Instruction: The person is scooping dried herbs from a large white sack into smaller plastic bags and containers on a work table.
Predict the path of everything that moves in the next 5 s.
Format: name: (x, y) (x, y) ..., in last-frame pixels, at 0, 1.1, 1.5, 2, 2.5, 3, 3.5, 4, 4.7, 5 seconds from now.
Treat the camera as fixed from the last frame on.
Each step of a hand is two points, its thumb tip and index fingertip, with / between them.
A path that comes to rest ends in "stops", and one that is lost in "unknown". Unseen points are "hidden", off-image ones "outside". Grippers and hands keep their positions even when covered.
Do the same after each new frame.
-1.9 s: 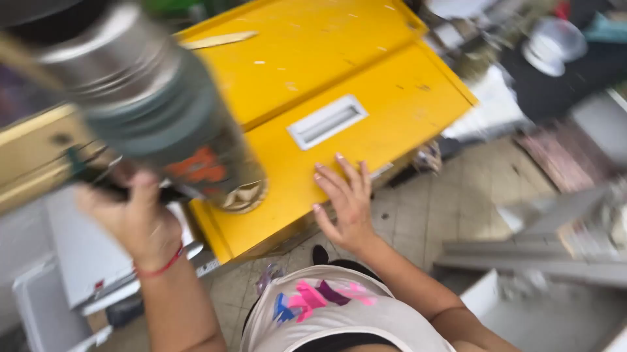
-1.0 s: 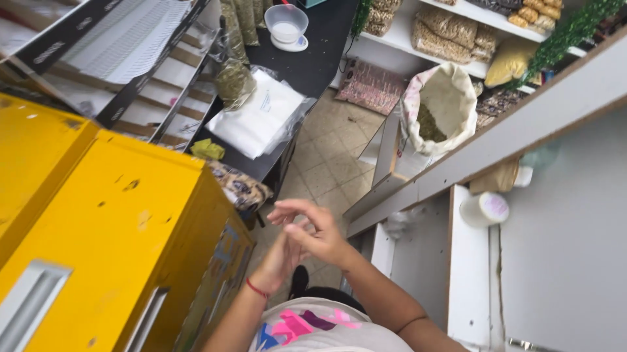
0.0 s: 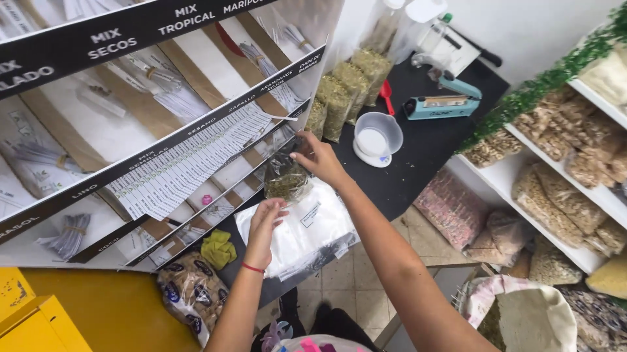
clear plastic bag of dried herbs: (285, 180) (286, 198) (363, 196) (443, 250) (458, 259) (457, 255) (443, 259) (446, 263) (432, 266) (435, 273)
black scoop: hidden (315, 183) (399, 193) (527, 263) (526, 342) (495, 330) (533, 311) (491, 335) (538, 335) (522, 329)
left hand: (277, 203)/(283, 200) (284, 173)/(293, 155) (374, 181)/(399, 161) (473, 232)/(506, 224) (490, 249)/(521, 245) (491, 243)/(520, 242) (475, 249)/(503, 246) (478, 252)/(508, 251) (466, 253)/(496, 259) (466, 253)/(495, 259)
right hand: (292, 156)/(296, 136) (324, 196)/(321, 189) (418, 216)/(422, 207) (538, 310)/(540, 310) outside (490, 348)/(490, 350) (522, 329)/(523, 325) (485, 342)/(489, 350) (452, 272)/(475, 259) (518, 329)/(525, 334)

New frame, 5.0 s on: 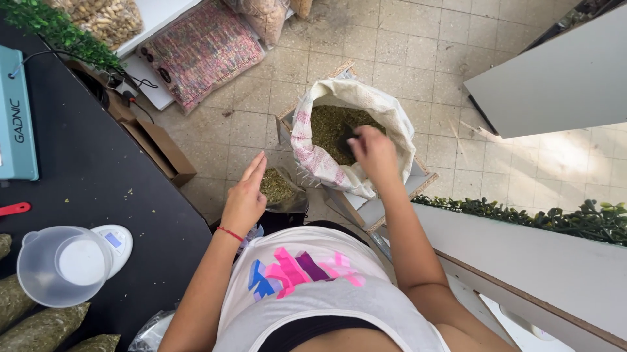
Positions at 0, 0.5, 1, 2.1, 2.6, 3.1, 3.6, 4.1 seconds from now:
clear plastic bag of dried herbs: (280, 189) (280, 182) (277, 183) (278, 190) (282, 198) (277, 182) (284, 172) (284, 171)
black scoop: (347, 141) (344, 138) (324, 132) (352, 166) (297, 187) (371, 152) (375, 130) (346, 141)
left hand: (257, 199)/(267, 158) (260, 195)/(270, 152) (258, 197)/(265, 153) (262, 204)/(276, 158) (267, 205)/(283, 162) (259, 201)/(266, 156) (267, 189)/(279, 144) (267, 185)/(280, 142)
right hand: (346, 146)/(352, 138) (356, 147)/(357, 143) (330, 146)/(337, 141) (376, 192)/(377, 179) (325, 181)/(322, 181) (399, 164)/(393, 157) (396, 143)/(392, 144) (352, 154)/(356, 150)

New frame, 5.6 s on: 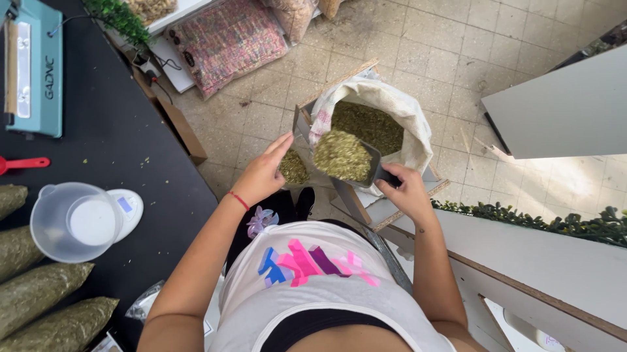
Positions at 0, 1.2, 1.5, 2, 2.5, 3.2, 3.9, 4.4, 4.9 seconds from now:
clear plastic bag of dried herbs: (295, 168) (299, 154) (300, 151) (295, 153) (290, 152) (286, 162) (280, 161) (290, 148) (297, 143)
black scoop: (349, 159) (361, 137) (354, 129) (349, 119) (363, 131) (336, 163) (334, 169) (392, 132) (366, 139)
left hand: (275, 180)/(294, 136) (282, 171)/(290, 128) (284, 168)/(294, 125) (278, 171)/(285, 127) (273, 171)/(278, 125) (270, 179)/(284, 132) (263, 180)/(270, 133) (268, 163)/(276, 119) (276, 159)/(283, 115)
right hand: (374, 183)/(375, 168) (374, 147)/(374, 148) (361, 146)/(369, 143) (350, 129)/(360, 126) (372, 159)/(382, 152) (363, 184)/(365, 172) (371, 180)/(366, 176) (398, 144)/(399, 143) (371, 147)/(375, 146)

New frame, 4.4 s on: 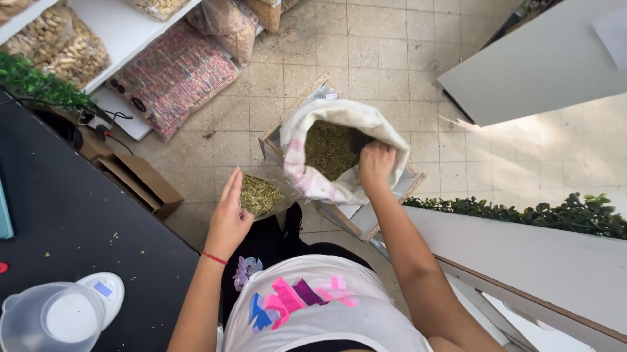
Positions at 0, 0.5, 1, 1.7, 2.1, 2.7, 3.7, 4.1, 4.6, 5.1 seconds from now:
clear plastic bag of dried herbs: (263, 195) (268, 188) (263, 191) (268, 200) (267, 204) (264, 216) (249, 204) (251, 197) (257, 188) (265, 201)
black scoop: (361, 143) (337, 153) (318, 143) (324, 149) (341, 165) (312, 198) (360, 160) (330, 150) (314, 142) (325, 149)
left hand: (244, 216)/(241, 170) (251, 209)/(247, 164) (246, 215)/(240, 169) (252, 224)/(248, 176) (249, 229)/(250, 178) (249, 238)/(255, 187) (234, 229)/(223, 179) (237, 220)/(226, 172) (242, 215)/(236, 165) (250, 226)/(246, 177)
right hand: (369, 154)/(369, 153) (344, 160)/(347, 156) (334, 156)/(336, 153) (341, 167)/(339, 161) (364, 182)/(359, 187) (343, 202)/(340, 198) (375, 173)/(381, 171) (341, 156)/(344, 158) (323, 152)/(318, 153) (348, 167)/(343, 167)

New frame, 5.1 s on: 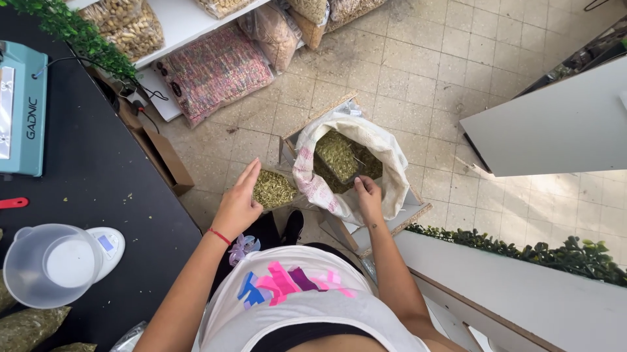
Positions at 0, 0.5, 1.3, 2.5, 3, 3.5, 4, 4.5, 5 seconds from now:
clear plastic bag of dried herbs: (275, 189) (277, 194) (276, 201) (240, 188) (172, 232) (118, 322) (102, 326) (119, 320) (122, 311)
black scoop: (340, 158) (369, 180) (285, 195) hidden hidden hidden hidden hidden hidden
left hand: (256, 208)/(263, 162) (254, 213)/(264, 167) (261, 217)/(270, 172) (223, 217)/(213, 165) (177, 276)/(122, 240) outside/(61, 345) outside outside (166, 336)/(171, 334)
right hand: (358, 179)/(353, 179) (389, 203)/(383, 201) (298, 193)/(303, 191) (258, 175)/(264, 158) (168, 195)/(176, 190) (89, 290)/(99, 285) (67, 292)/(81, 287) (67, 297)/(79, 293) (60, 292)/(72, 287)

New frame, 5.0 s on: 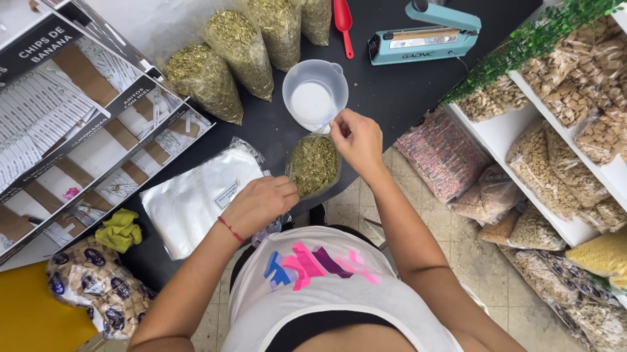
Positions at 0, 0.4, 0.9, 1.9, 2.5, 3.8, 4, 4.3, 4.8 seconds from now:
clear plastic bag of dried herbs: (313, 165) (318, 163) (317, 170) (288, 175) (298, 167) (290, 181) (291, 179) stops
left hand: (287, 197)/(290, 202) (299, 198)/(297, 199) (311, 203)/(301, 145) (296, 207)/(267, 148) (321, 194)/(276, 137) (294, 224)/(291, 225) (296, 225)/(290, 226) (300, 223)/(294, 224) (314, 217)/(307, 216)
right hand: (333, 123)/(337, 131) (357, 128)/(345, 123) (347, 150)/(331, 159) (320, 173)/(320, 164) (317, 157)/(315, 145) (314, 143)/(312, 142) (316, 147)/(311, 143) (327, 141)/(326, 138) (306, 169)/(309, 149)

